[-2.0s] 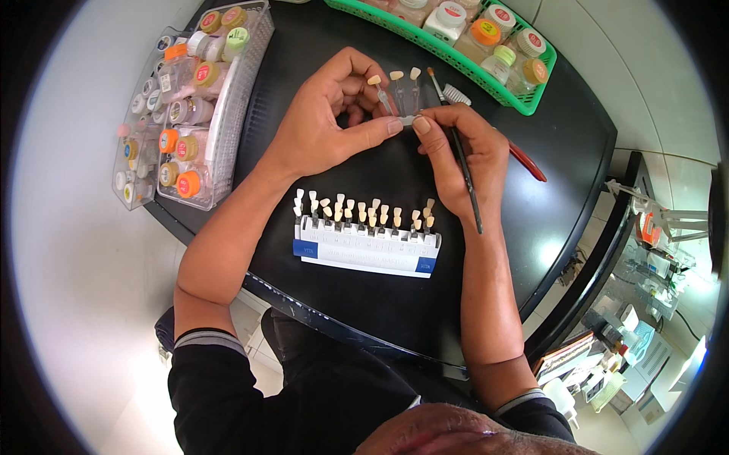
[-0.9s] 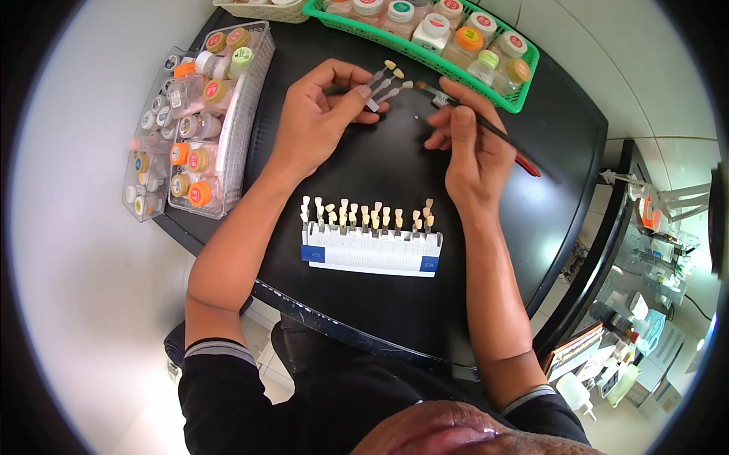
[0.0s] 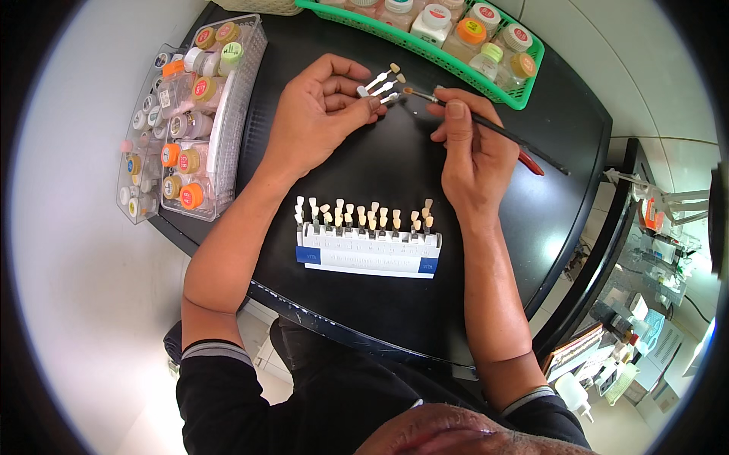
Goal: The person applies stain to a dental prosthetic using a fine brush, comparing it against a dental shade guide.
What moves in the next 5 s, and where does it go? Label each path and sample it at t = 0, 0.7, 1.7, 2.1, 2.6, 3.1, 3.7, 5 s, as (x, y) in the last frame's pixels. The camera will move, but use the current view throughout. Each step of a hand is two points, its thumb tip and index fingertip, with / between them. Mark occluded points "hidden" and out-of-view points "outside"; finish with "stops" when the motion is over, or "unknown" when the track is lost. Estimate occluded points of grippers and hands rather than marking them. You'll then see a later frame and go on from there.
three-tooth shade tab set: (384, 88) (384, 89) (386, 96) (387, 97) stops
left hand: (372, 99)/(367, 77) (373, 103)/(368, 80) (373, 111)/(372, 90) stops

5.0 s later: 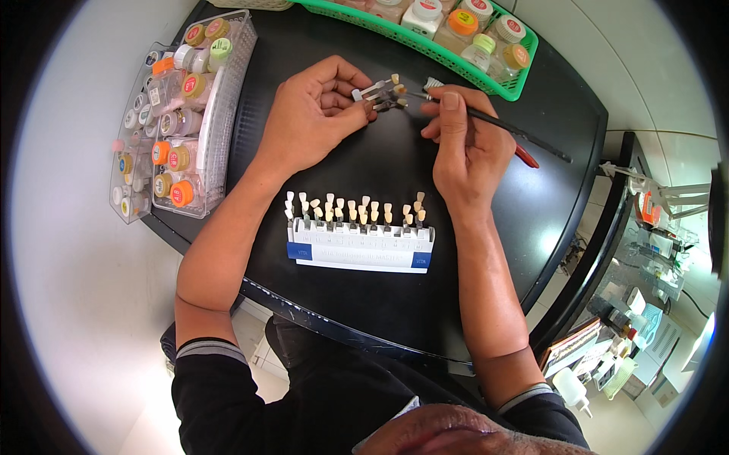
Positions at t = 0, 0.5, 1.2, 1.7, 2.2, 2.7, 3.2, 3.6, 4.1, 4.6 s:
fine black-handled brush: (487, 118) (487, 117) (490, 118) (479, 114) (494, 115) (485, 113) (480, 124) (473, 128) (465, 133) (461, 133)
three-tooth shade tab set: (380, 94) (380, 93) (380, 94) (379, 94) (380, 94) (381, 94) (379, 80) (389, 68) (393, 95) (392, 91)
right hand: (446, 92)/(433, 92) (441, 96)/(431, 99) (445, 91)/(436, 92) (442, 91)/(432, 90) (451, 90)/(441, 89) (443, 88)/(433, 85) (450, 89)/(441, 76) (442, 90)/(430, 88) (432, 100)/(433, 83) (425, 104)/(427, 91)

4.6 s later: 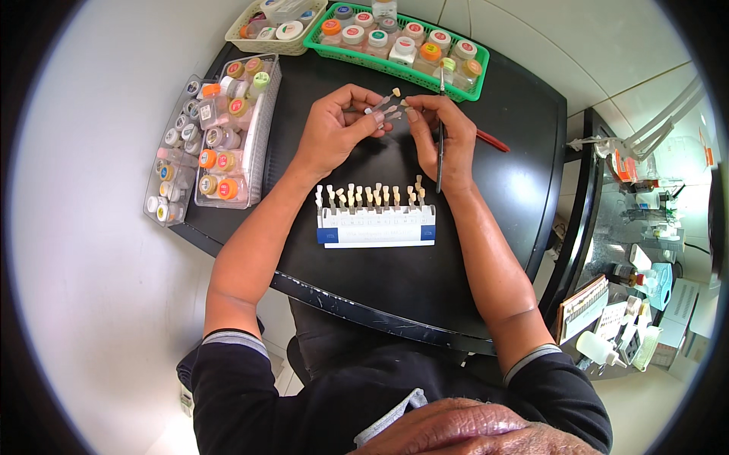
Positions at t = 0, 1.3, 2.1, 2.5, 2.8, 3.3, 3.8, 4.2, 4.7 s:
three-tooth shade tab set: (387, 108) (395, 115) (394, 121) (394, 120) (392, 110) (388, 101) (395, 107) stops
left hand: (380, 115)/(382, 103) (384, 119)/(388, 105) (385, 126)/(391, 113) (388, 128)/(393, 113) (383, 119)/(389, 105) (378, 108)/(382, 96) (389, 127)/(390, 98) (384, 131)/(387, 102) (386, 128)/(387, 103)

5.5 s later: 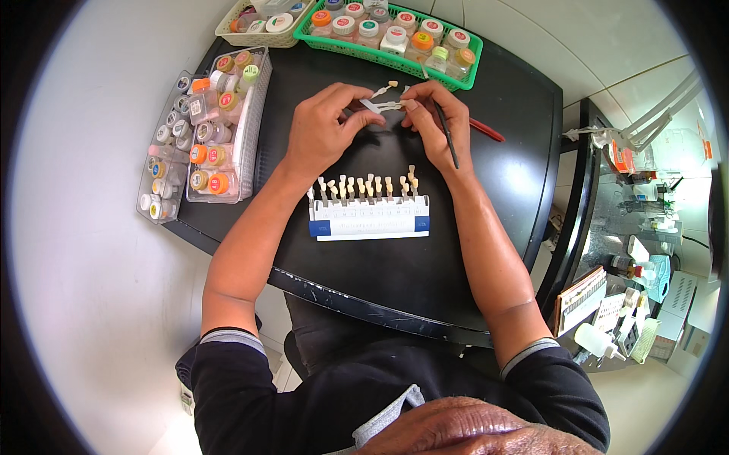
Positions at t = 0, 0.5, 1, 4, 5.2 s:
left hand: (376, 116)/(373, 95) (373, 108)/(357, 96) (380, 115)/(372, 107) unknown
right hand: (409, 103)/(407, 100) (401, 109)/(400, 108) (402, 105)/(399, 97) (390, 105)/(391, 101) (390, 104)/(391, 100)

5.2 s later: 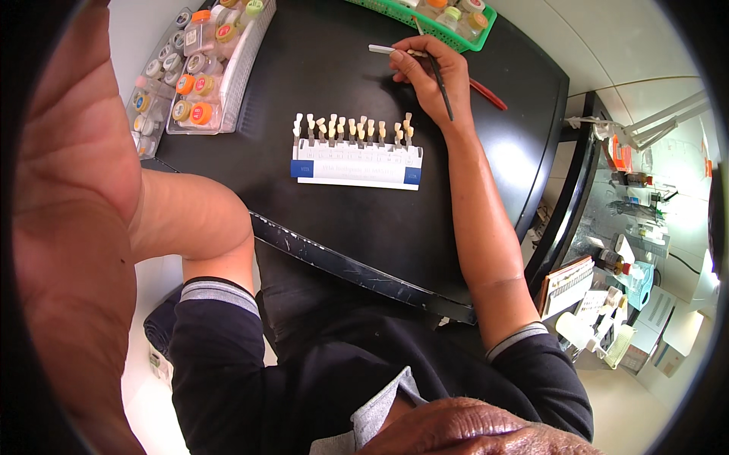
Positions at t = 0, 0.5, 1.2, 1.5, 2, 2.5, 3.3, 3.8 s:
three-tooth shade tab set: (390, 50) (391, 51) (382, 60) (385, 56) (381, 56) (381, 56) (374, 52) (375, 52)
right hand: (394, 53)/(396, 51) (389, 55)/(390, 51) (384, 68)/(390, 56) (395, 60)/(397, 50) (395, 60)/(396, 51) (394, 59)/(395, 47) (400, 55)/(400, 44) (403, 55)/(400, 47)

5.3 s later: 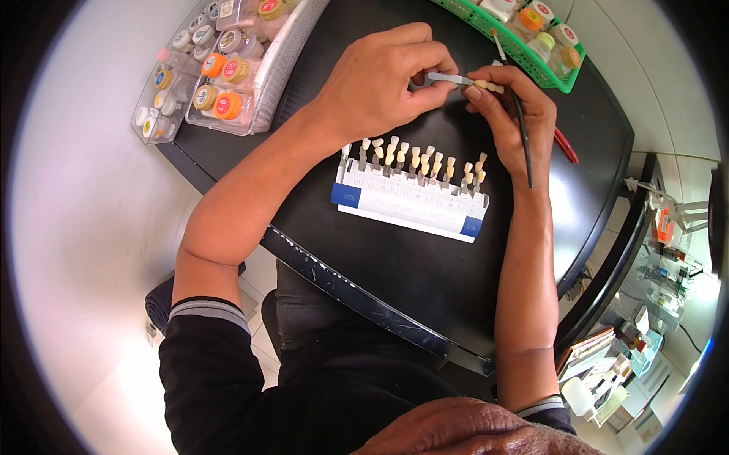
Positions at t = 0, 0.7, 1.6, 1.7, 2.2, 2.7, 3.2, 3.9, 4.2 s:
fine black-handled brush: (518, 108) (551, 100) (563, 100) (566, 100) (549, 125) (530, 119) (528, 118) (517, 122) (510, 128)
three-tooth shade tab set: (465, 81) (468, 72) (474, 78) (478, 77) (475, 168) (465, 166) (465, 164) (461, 167) (459, 167)
right hand: (469, 88)/(471, 79) (518, 69)/(509, 54) (508, 70)/(508, 63) (512, 71)/(512, 62) (490, 138)/(496, 131) (474, 137)/(485, 131) (474, 134)/(486, 129) (467, 143)/(480, 137) (460, 151)/(470, 143)

